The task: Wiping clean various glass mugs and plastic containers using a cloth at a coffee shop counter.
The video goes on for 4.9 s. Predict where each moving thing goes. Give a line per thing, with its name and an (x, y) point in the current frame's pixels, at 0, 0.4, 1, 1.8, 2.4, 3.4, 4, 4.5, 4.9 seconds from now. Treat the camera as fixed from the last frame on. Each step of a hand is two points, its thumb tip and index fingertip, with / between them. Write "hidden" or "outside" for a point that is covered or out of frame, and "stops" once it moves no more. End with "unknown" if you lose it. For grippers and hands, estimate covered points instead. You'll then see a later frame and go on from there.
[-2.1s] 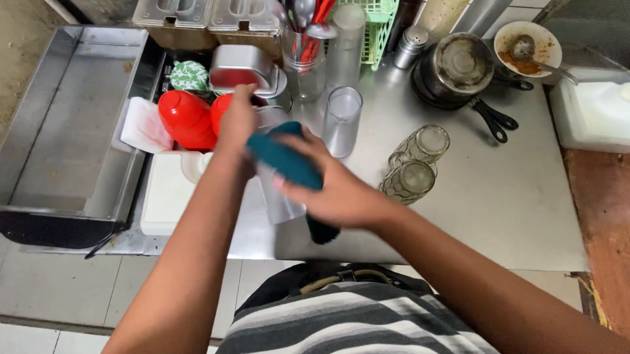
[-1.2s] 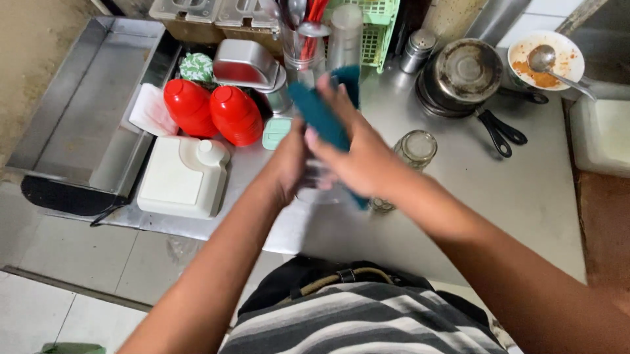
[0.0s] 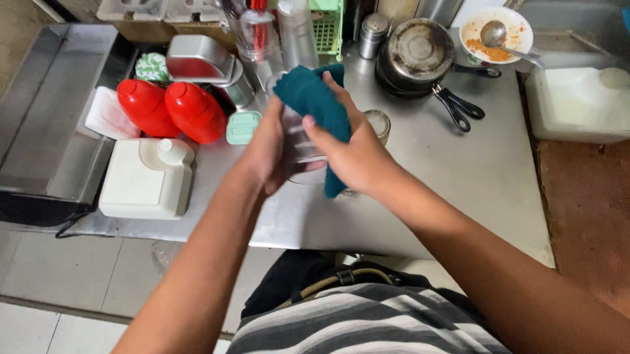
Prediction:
teal cloth: (317, 108) (302, 121) (274, 128) (229, 104) (230, 115) (230, 92) (262, 124) (253, 131) (192, 144)
clear plastic cup: (299, 136) (272, 132) (251, 140) (214, 120) (197, 135) (226, 152) (247, 162) (226, 134) (206, 131)
left hand: (285, 83)/(319, 111) (256, 106)/(293, 123) (225, 112)/(260, 123) (198, 93)/(233, 108) (172, 112)/(220, 113) (224, 149)/(243, 142) (243, 202)/(241, 147) (210, 120)/(240, 125) (189, 106)/(226, 113)
right hand: (305, 120)/(319, 76) (289, 135)/(293, 139) (254, 131)/(257, 116) (211, 113)/(211, 84) (211, 130)/(220, 104) (212, 96)/(224, 107) (240, 108)/(239, 117) (237, 129)/(243, 114) (212, 161)/(207, 128)

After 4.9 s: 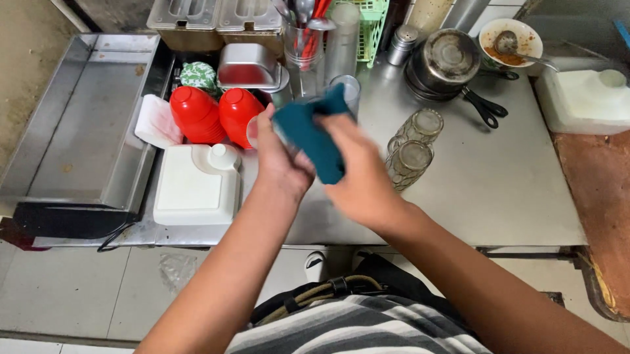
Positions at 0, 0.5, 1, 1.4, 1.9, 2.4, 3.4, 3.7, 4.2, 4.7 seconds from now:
teal cloth: (312, 133) (333, 136) (314, 155) (327, 150) (319, 163) (318, 165) (321, 157) (312, 160) (314, 175) (330, 171)
clear plastic cup: (281, 130) (292, 121) (297, 118) (297, 122) (304, 110) (301, 114) (287, 131) (293, 132) (309, 142) (324, 140)
left hand: (269, 104)/(298, 113) (276, 100)/(316, 104) (272, 99)/(315, 108) (276, 105)/(317, 114) (308, 94)/(322, 107) (306, 88)/(317, 111) (278, 111)/(313, 118) (279, 111)/(299, 130) (303, 120)/(322, 135) (318, 120)/(338, 138)
right hand: (328, 149)/(332, 116) (337, 107)/(304, 110) (326, 176)/(307, 139) (316, 160)/(321, 131) (322, 190)/(305, 144) (328, 196)/(307, 169) (317, 130)/(302, 128) (291, 191)/(299, 174) (304, 201)/(308, 189) (322, 188)/(320, 172)

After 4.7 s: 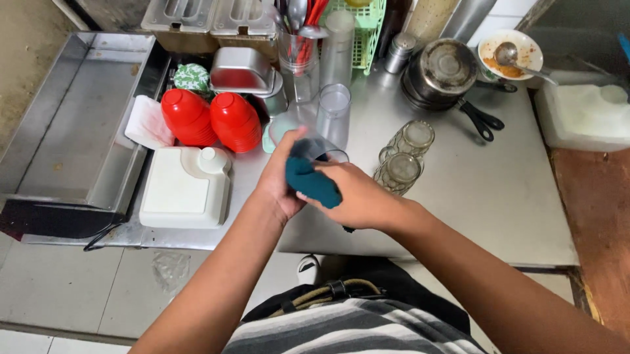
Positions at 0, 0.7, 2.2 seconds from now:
teal cloth: (312, 180) (369, 157) (424, 128)
clear plastic cup: (307, 148) (349, 132) (354, 115)
left hand: (300, 128)/(323, 145) (346, 127)/(356, 135) (366, 91)/(361, 107)
right hand: (303, 199)/(302, 180) (344, 172)/(344, 174) (420, 123)/(413, 118)

